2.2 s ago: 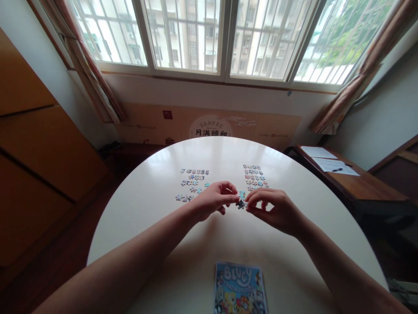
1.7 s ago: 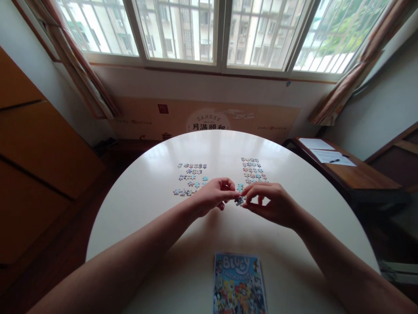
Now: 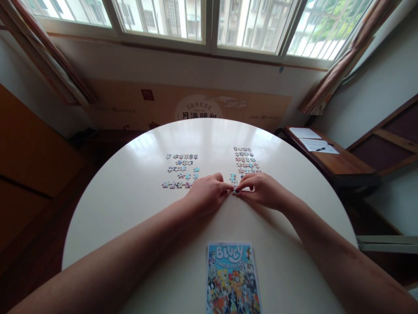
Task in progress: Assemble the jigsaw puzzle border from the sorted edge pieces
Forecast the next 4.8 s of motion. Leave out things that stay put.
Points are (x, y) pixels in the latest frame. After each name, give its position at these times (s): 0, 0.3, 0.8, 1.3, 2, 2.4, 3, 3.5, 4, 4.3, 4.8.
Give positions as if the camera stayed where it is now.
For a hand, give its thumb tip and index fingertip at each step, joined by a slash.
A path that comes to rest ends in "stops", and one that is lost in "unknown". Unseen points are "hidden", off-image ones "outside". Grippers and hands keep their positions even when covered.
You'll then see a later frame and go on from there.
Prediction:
left hand: (229, 192)/(234, 193) (230, 192)/(235, 192) (229, 193)/(235, 194) (226, 193)/(228, 195) (231, 195)/(235, 196) (231, 196)/(234, 199) (151, 138)/(150, 150) (159, 151)/(156, 157) (157, 153)/(156, 155) (170, 153)/(174, 153) (181, 159)/(186, 158)
right hand: (240, 194)/(236, 195) (240, 191)/(236, 194) (245, 187)/(242, 189) (246, 192)/(244, 192) (244, 193)/(244, 193) (244, 193)/(245, 193) (251, 179)/(270, 189) (247, 183)/(266, 191) (246, 183)/(265, 191) (245, 182)/(265, 190) (245, 180)/(266, 189)

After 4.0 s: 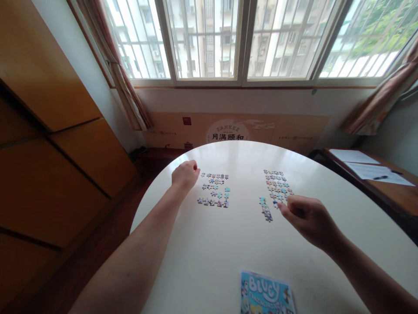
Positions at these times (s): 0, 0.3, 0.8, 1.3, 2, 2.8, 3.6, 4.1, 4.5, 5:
pinkish multicolored puzzle piece: (218, 176) (218, 176) hidden hidden (245, 217) (249, 216) (255, 216) (265, 217) stops
left hand: (197, 169)/(196, 171) (207, 170)/(210, 170) (215, 176)/(219, 175) (231, 163)/(228, 169) (243, 216)/(249, 218) (246, 215)/(247, 218) (251, 216)/(252, 218) (261, 217)/(262, 216) (263, 214)/(262, 214) (259, 217)/(260, 215)
right hand: (281, 207)/(304, 219) (281, 206)/(304, 218) (281, 203)/(306, 216) (286, 197)/(308, 211) (281, 209)/(278, 209) (272, 210)/(267, 208) (271, 214)/(264, 215) stops

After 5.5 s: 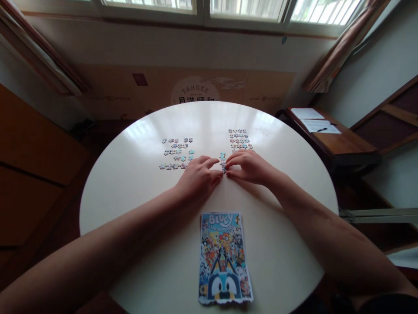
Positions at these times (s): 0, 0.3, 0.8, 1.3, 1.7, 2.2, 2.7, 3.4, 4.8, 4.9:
left hand: (220, 176)/(222, 177) (221, 176)/(222, 177) (177, 150)/(190, 153) (142, 140)/(150, 137) (143, 144)/(150, 141) (145, 147)/(150, 147) (150, 151)/(153, 152) (138, 136)/(140, 134) (139, 130)/(127, 141) (140, 129)/(127, 142)
right hand: (228, 173)/(225, 172) (228, 171)/(226, 171) (227, 170)/(234, 171) (226, 171)/(243, 176) stops

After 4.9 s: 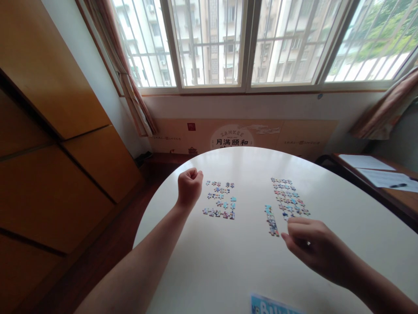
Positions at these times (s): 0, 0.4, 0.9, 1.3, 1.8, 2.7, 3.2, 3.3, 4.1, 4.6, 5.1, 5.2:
left hand: (201, 173)/(190, 183) (205, 173)/(193, 184) (206, 174)/(194, 185) (198, 172)/(202, 183) (200, 178)/(207, 179) (196, 177)/(202, 178) stops
right hand: (286, 235)/(310, 247) (286, 235)/(311, 248) (288, 234)/(314, 247) (286, 235)/(311, 247) (286, 236)/(310, 247) (285, 226)/(305, 234) stops

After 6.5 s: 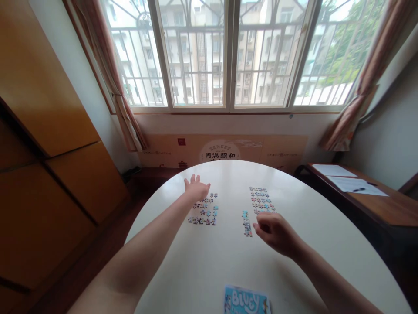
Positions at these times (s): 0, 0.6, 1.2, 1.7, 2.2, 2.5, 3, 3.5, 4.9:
teal and red puzzle piece: hidden hidden (237, 209) (237, 245) (240, 244) (240, 246) (243, 246) (250, 246) (252, 236)
left hand: (210, 186)/(207, 190) (203, 185)/(201, 188) (231, 211)/(236, 210) (232, 232)/(235, 231) (236, 245)/(237, 246) (236, 240)/(246, 240) (240, 247)/(239, 247) (247, 248)/(249, 248) (247, 237)/(247, 237)
right hand: (257, 226)/(271, 231) (257, 224)/(270, 230) (259, 221)/(272, 227) (259, 226)/(260, 229) (254, 232)/(250, 235) (253, 234)/(249, 237) (256, 233)/(251, 237) (256, 234)/(250, 238) (255, 238)/(243, 218)

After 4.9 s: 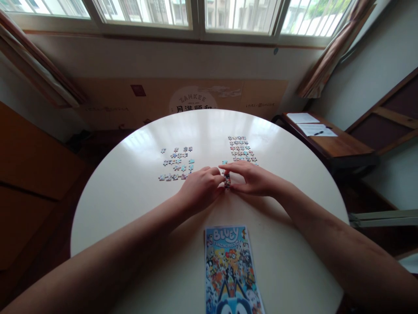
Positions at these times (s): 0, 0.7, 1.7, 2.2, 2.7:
left hand: (223, 186)/(222, 187) (219, 182)/(222, 183) (223, 185)/(231, 186) (209, 181)/(218, 182) (204, 202)/(198, 207)
right hand: (231, 186)/(218, 169) (233, 183)/(221, 165) (245, 169)/(234, 175) (245, 164)/(234, 170) (254, 165)/(245, 173)

